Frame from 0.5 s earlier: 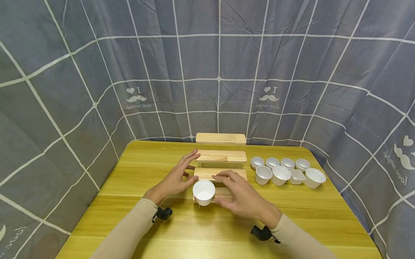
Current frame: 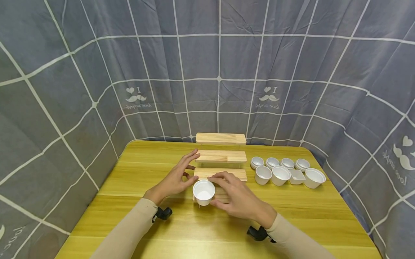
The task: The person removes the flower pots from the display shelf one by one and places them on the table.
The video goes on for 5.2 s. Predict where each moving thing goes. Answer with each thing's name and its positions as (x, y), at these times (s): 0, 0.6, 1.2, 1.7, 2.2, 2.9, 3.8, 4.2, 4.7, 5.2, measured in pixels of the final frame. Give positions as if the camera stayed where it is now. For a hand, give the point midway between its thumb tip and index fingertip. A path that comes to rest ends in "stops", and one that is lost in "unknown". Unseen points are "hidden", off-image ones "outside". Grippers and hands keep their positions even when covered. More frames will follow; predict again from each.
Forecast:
round white plastic flower pot: (204, 192) (204, 192) (204, 192) (204, 192) (204, 191) (205, 192) (206, 192) (208, 193) (210, 192) (215, 192)
right hand: (206, 191) (202, 192) (198, 192) (198, 192) (198, 192) (199, 192) (200, 194) (202, 194) (204, 193) (209, 192)

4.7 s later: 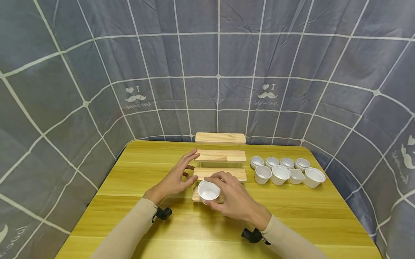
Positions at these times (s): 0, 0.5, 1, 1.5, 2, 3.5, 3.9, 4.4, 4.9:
round white plastic flower pot: (209, 191) (214, 191) (219, 190) (226, 188) (233, 186) (254, 184) (259, 183) (263, 184) (266, 186)
right hand: (203, 192) (207, 191) (213, 191) (220, 189) (228, 186) (249, 182) (254, 181) (259, 181) (261, 184)

